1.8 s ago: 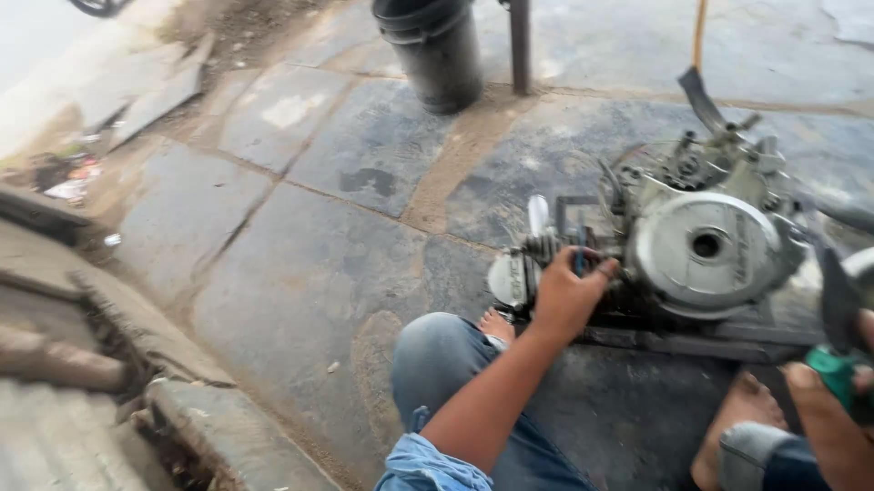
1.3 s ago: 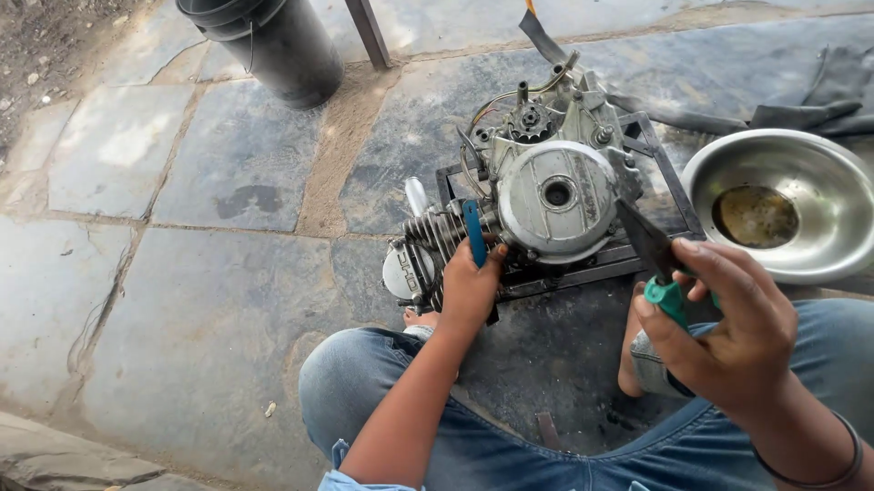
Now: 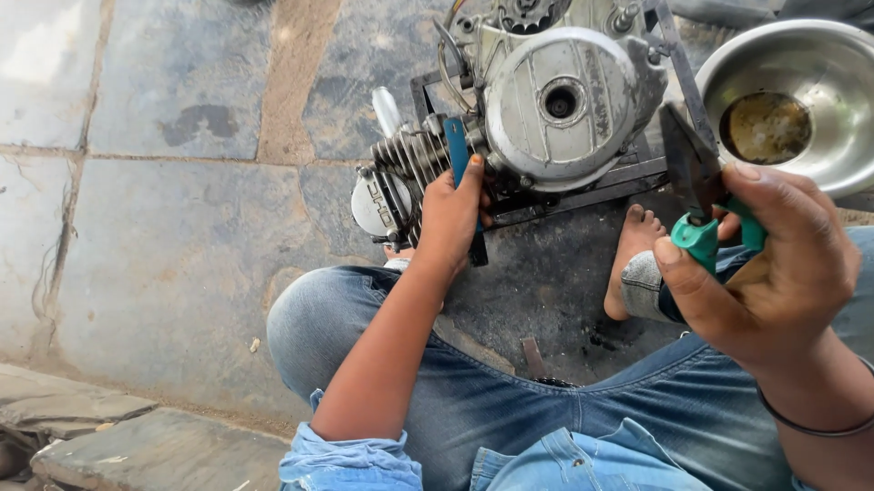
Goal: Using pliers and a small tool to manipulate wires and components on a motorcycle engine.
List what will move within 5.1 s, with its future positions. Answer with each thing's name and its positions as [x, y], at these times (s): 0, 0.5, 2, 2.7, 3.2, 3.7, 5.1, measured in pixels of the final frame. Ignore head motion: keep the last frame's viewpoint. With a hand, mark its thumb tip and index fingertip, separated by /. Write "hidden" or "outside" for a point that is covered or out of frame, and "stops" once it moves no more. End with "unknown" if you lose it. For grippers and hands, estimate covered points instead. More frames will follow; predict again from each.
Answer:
green-handled pliers: [702, 215] [695, 215] [705, 222] [677, 216] [664, 222] [667, 227] [541, 124]
flat blue metal blade: [464, 180] [457, 162] [422, 130] [413, 141] [423, 141] [425, 141] [424, 113]
left hand: [478, 158]/[488, 184] [478, 169]/[474, 166] [437, 143]/[445, 152] [425, 149]/[423, 122] [437, 149]/[440, 122] [434, 145]/[430, 120] [425, 102]/[430, 87]
right hand: [672, 248]/[737, 172] [671, 250]/[731, 174] [680, 251]/[747, 183] [648, 248]/[706, 176] [636, 253]/[695, 184] [639, 256]/[701, 190] [539, 180]/[541, 77]

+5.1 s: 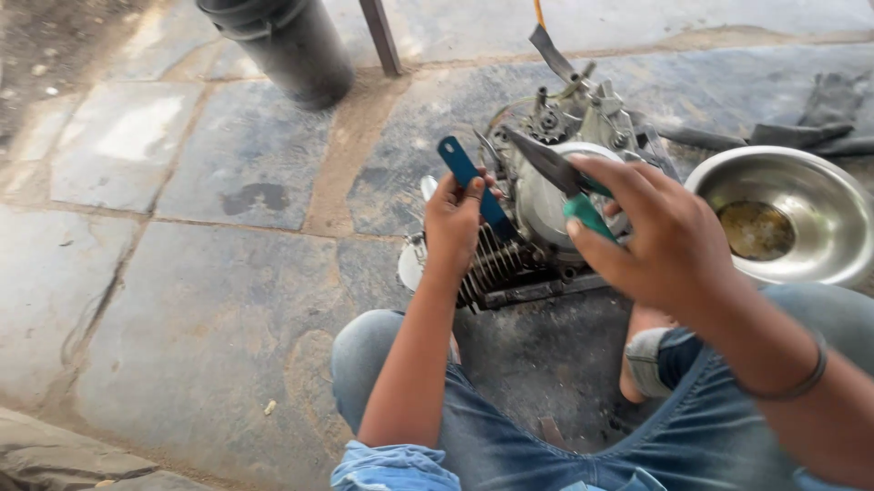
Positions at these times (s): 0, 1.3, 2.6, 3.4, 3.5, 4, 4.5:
green-handled pliers: [576, 191] [464, 127] [687, 215] [662, 254] [655, 259] [619, 270] [576, 334]
flat blue metal blade: [475, 187] [481, 184] [463, 220] [510, 225] [513, 226] [491, 215] [509, 225]
left hand: [478, 179]/[481, 169] [489, 185]/[494, 174] [495, 213]/[486, 225] [529, 230]/[521, 223] [531, 235]/[522, 232] [523, 219]/[521, 222] [536, 227]/[525, 222]
right hand: [574, 229]/[578, 162] [464, 160]/[440, 125] [669, 244]/[689, 190] [643, 284]/[667, 231] [639, 289]/[661, 232] [625, 290]/[609, 250] [586, 362]/[569, 324]

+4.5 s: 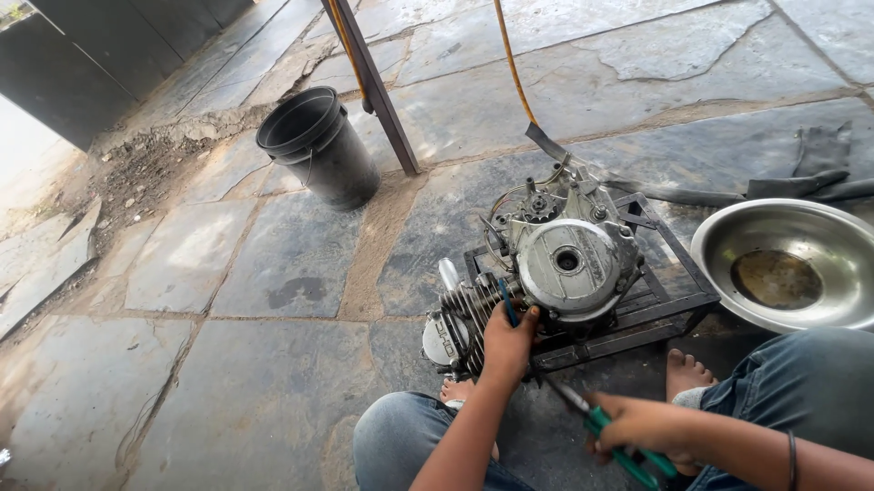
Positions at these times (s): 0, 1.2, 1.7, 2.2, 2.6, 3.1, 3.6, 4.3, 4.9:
green-handled pliers: [590, 413] [587, 373] [580, 348] [563, 345] [556, 347] [550, 348] [549, 356] [506, 375] [516, 367]
left hand: [535, 309]/[526, 305] [536, 308]/[523, 299] [516, 312]/[515, 323] [513, 312]/[519, 319] [527, 308]/[525, 324] [535, 308]/[527, 314] [536, 308]/[526, 309] [517, 309]/[512, 310] [520, 319]/[515, 309]
right hand: [601, 444]/[583, 403] [584, 399]/[576, 363] [579, 377]/[561, 350] [564, 370]/[555, 351] [544, 359]/[539, 332] [539, 355]/[541, 334] [535, 365]/[537, 332] [496, 386]/[492, 378] [501, 366]/[494, 368]

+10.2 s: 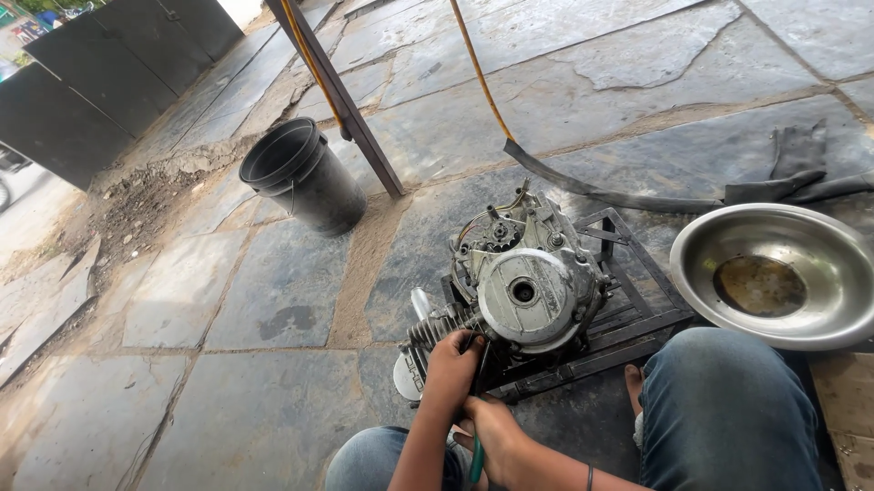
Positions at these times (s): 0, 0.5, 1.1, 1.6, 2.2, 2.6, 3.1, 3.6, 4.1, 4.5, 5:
green-handled pliers: [477, 390] [474, 420] [479, 417] [477, 408] [474, 403] [474, 406] [472, 385] [477, 383] [481, 391] [492, 392] [505, 389]
left hand: [480, 340]/[479, 337] [476, 335]/[471, 331] [455, 345]/[447, 325] [452, 347]/[446, 329] [453, 347]/[445, 333] [454, 348]/[446, 331] [456, 347]/[450, 332] [475, 341]/[472, 325] [482, 330]/[469, 319] [485, 331]/[481, 331] [485, 330]/[478, 337]
right hand: [461, 398]/[451, 402] [464, 393]/[454, 399] [470, 379]/[466, 381] [468, 376]/[453, 383] [467, 370]/[453, 376] [469, 377]/[460, 389] [471, 361]/[472, 376] [465, 397]/[461, 385] [471, 402]/[467, 395] [484, 395]/[478, 398] [497, 399]/[492, 400]

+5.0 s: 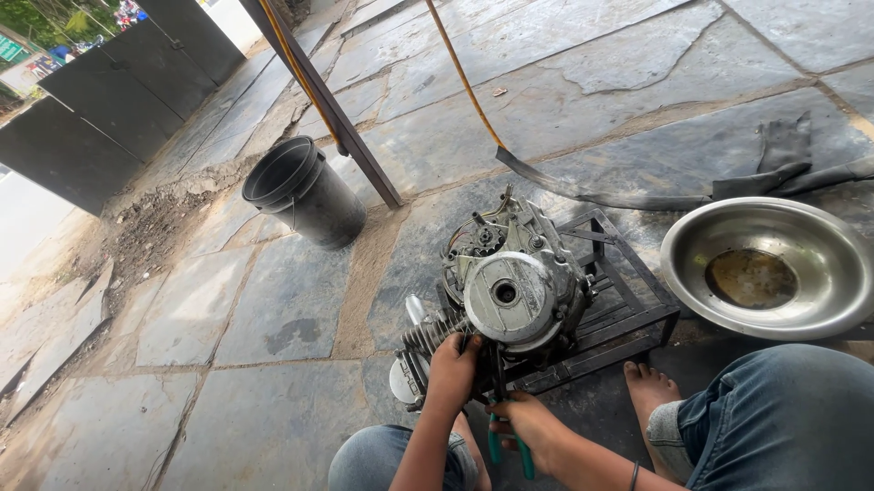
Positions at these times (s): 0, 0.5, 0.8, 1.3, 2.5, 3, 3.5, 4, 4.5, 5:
green-handled pliers: [501, 396] [500, 394] [502, 395] [501, 407] [469, 387] [486, 373] stops
flat blue metal blade: [463, 342] [469, 339] [469, 339] [471, 338] [438, 374] [443, 369] [447, 355] [447, 351] [451, 350] [446, 344]
left hand: [477, 337]/[472, 344] [482, 342]/[469, 339] [483, 343]/[465, 345] [473, 353]/[463, 330] [454, 347]/[458, 352] [458, 343]/[462, 347] [462, 342]/[467, 350] [466, 339]/[471, 350] [467, 338]/[472, 349] [457, 335]/[469, 353]
right hand: [493, 405]/[489, 407] [498, 404]/[488, 410] [496, 404]/[490, 408] [494, 405]/[487, 414] [481, 404]/[463, 424] [492, 383]/[480, 399] [500, 388]/[498, 390] [503, 388]/[490, 394] [503, 391]/[489, 394] [510, 393]/[496, 397]

